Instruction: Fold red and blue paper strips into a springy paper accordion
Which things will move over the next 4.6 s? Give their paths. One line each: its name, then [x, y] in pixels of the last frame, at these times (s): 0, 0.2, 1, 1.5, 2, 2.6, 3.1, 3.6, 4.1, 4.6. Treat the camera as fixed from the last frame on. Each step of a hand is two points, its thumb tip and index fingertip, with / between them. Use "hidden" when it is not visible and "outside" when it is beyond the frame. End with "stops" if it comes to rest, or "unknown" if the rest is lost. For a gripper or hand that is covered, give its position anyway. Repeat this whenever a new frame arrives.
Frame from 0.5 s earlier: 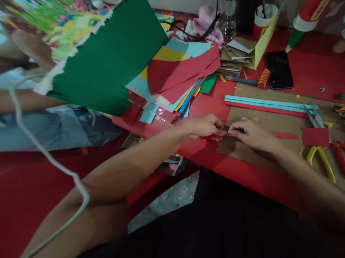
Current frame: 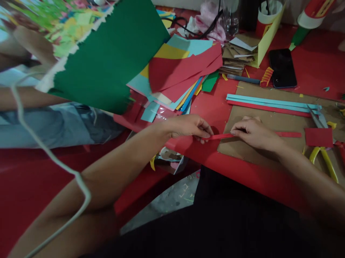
long red paper strip: [230, 135] [229, 135] [249, 126] [259, 124] [261, 124] [258, 124] stops
yellow hot glue gun: [342, 111] [342, 111] [342, 111] [342, 111] [342, 111] outside outside [308, 148] [295, 142] [295, 146]
left hand: [211, 138]/[213, 141] [205, 137]/[209, 140] [230, 122]/[242, 122] [247, 127]/[252, 126] [249, 127]/[255, 125] [251, 124]/[255, 126] stops
right hand: [231, 131]/[232, 138] [230, 131]/[230, 139] [266, 129]/[256, 125] [273, 131]/[264, 126] [307, 137]/[296, 123] outside outside [289, 155]/[286, 153] [283, 150]/[283, 143] [281, 152]/[282, 148]

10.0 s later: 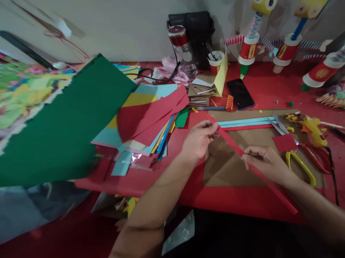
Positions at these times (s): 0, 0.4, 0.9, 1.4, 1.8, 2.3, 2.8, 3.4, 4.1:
long red paper strip: [244, 156] [243, 154] [235, 145] stops
yellow hot glue gun: [311, 127] [311, 127] [311, 127] [311, 127] [308, 127] outside [280, 160] [266, 156] [284, 145]
left hand: [219, 123]/[212, 126] [236, 148]/[240, 156] [223, 150]/[225, 154] [232, 151]/[231, 153] [231, 149]/[231, 153] [231, 149]/[236, 146] stops
right hand: [241, 156]/[246, 165] [243, 158]/[243, 166] [248, 142]/[241, 143] [311, 135]/[309, 134] [301, 133]/[305, 135] [318, 146]/[322, 141] [272, 168]/[271, 166] [262, 164]/[262, 159] [274, 153]/[275, 150]

